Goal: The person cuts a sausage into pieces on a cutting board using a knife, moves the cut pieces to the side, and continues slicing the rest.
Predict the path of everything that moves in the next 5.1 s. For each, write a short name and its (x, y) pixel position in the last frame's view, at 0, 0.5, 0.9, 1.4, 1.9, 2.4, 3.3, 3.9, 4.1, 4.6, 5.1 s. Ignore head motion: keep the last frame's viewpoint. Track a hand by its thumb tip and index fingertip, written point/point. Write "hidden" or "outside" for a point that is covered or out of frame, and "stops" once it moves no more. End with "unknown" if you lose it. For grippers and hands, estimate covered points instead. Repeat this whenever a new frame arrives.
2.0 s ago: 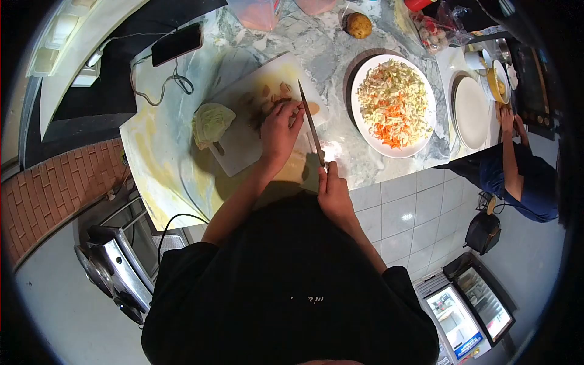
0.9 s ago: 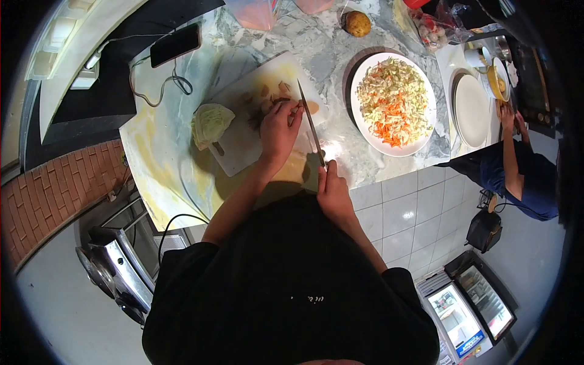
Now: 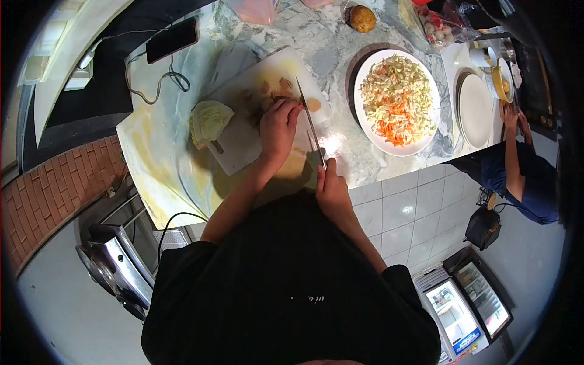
left hand: (300, 107)/(298, 106) (299, 107)/(298, 106) (300, 107)/(298, 106) (300, 107)/(297, 105) (299, 104)/(295, 101) (298, 100)/(293, 94) (294, 101)/(291, 96) stops

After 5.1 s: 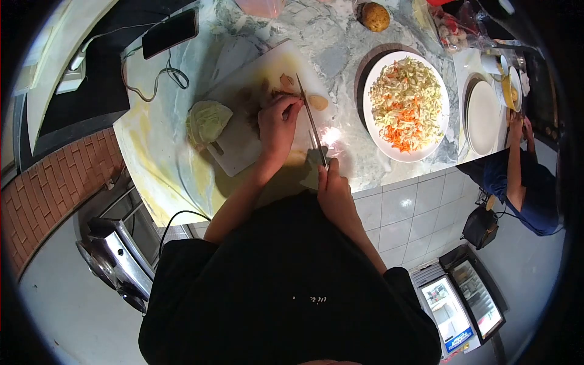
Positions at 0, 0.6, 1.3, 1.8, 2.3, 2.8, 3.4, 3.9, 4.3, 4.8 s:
kitchen knife: (313, 125) (313, 124) (314, 124) (319, 140) (344, 143) (321, 137) (318, 77) (320, 93) (332, 127) (330, 166)
white cutting board: (260, 109) (260, 109) (260, 109) (260, 109) (260, 109) (260, 109) (257, 108) (260, 115) (262, 130) (262, 130)
small sausage chunk: (301, 99) (301, 98) (303, 98) (289, 105) stops
left hand: (300, 104)/(298, 102) (301, 104)/(298, 101) (303, 105)/(299, 100) (299, 104)/(295, 94) (288, 117)/(282, 103) (265, 147)/(243, 126) (234, 162)/(204, 152) (228, 172)/(210, 163) (249, 180)/(221, 171) (284, 152)/(279, 132)
right hand: (320, 168)/(329, 167) (320, 166)/(329, 167) (322, 162)/(328, 162) (333, 177)/(339, 172) (349, 179)/(349, 183) (328, 170)/(327, 172) (327, 115)/(335, 100) (326, 132)/(333, 119) (335, 171)/(340, 161) (342, 202)/(346, 196)

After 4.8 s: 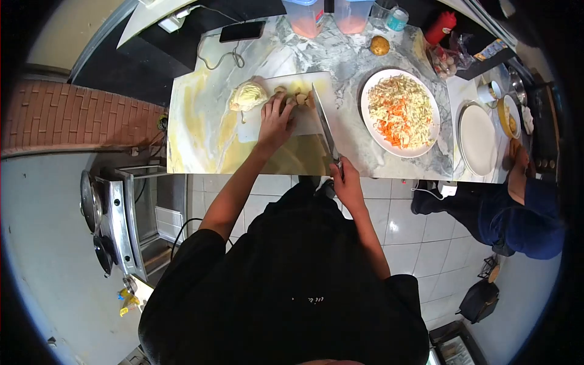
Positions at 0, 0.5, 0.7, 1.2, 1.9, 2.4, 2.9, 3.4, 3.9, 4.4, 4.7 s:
kitchen knife: (327, 130) (327, 118) (325, 114) (321, 116) (328, 129) (313, 148) (310, 148) (310, 148) (313, 147) (318, 146) (319, 143)
round sausage chunk: hidden hidden hidden hidden (292, 105) (295, 118) (293, 120) (292, 118) (291, 117) stops
left hand: (295, 120)/(295, 100) (286, 117)/(286, 100) (286, 120)/(285, 100) (274, 93)/(283, 83) (301, 114)/(302, 102) (302, 128)/(301, 117) (301, 128)/(300, 119) (299, 126)/(300, 120) stops
right hand: (333, 164)/(338, 164) (321, 146)/(328, 150) (316, 139)/(323, 143) (313, 142)/(322, 144) (323, 157)/(328, 165) (312, 181)/(320, 178) (309, 182)/(318, 183) (310, 180)/(318, 180) (318, 177)/(326, 176) (327, 173)/(336, 169) (330, 172)/(338, 167)

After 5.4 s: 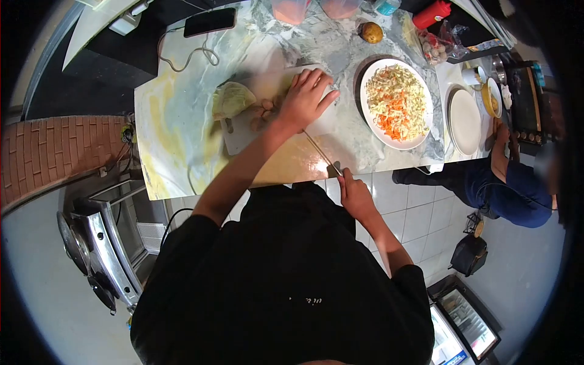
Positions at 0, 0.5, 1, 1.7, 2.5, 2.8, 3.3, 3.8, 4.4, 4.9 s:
kitchen knife: (319, 150) (321, 150) (321, 150) (321, 149) (326, 144) (328, 154) (318, 154) (321, 149) (309, 152) (331, 154)
round sausage chunk: (300, 127) (304, 129) (304, 129) (304, 129) (291, 129) (274, 134) (286, 141) (298, 138) (289, 132) (316, 132)
left hand: (334, 93)/(329, 82) (334, 100)/(328, 85) (333, 100)/(327, 87) (299, 130)/(295, 117) (289, 134)/(291, 127) (276, 134)/(273, 125) (294, 145)/(291, 135) (304, 145)/(306, 135) (287, 138)/(283, 124) (310, 134)/(314, 124)
right hand: (338, 178)/(344, 176) (338, 177)/(345, 175) (339, 175)/(346, 170) (339, 171)/(344, 166) (342, 175)/(339, 179) (343, 183)/(339, 192) (332, 183)/(328, 193) (334, 176)/(332, 181) (324, 178)/(323, 186) (342, 183)/(340, 193)

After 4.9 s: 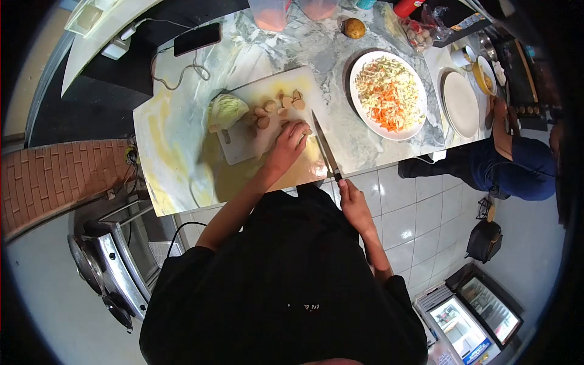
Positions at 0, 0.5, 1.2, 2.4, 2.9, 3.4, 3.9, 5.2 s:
right hand: (342, 180)/(341, 191) (336, 182)/(335, 188) (337, 186)/(342, 190) (332, 185)/(342, 181) (337, 181)/(345, 181) (342, 178)/(348, 172) stops

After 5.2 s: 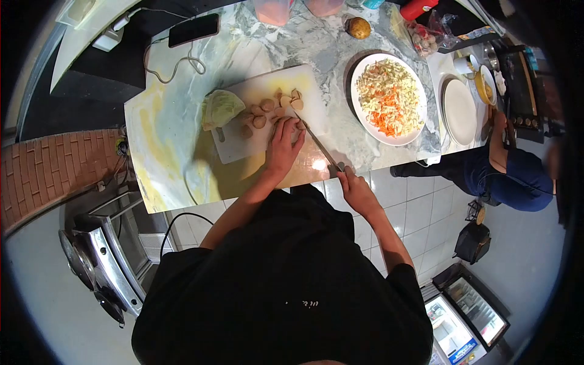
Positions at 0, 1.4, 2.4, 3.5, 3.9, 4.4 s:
kitchen knife: (322, 149) (324, 155) (342, 148) (308, 160) stops
round sausage chunk: (300, 125) (275, 139) (294, 134) stops
left hand: (303, 133)/(298, 121) (282, 144)/(275, 132) (299, 140)/(294, 129) (296, 136)/(292, 126) stops
right hand: (339, 175)/(344, 173) (340, 185)/(343, 189) (351, 182)/(354, 184) (312, 197)/(320, 198) (313, 196)/(321, 196) (317, 195)/(324, 196)

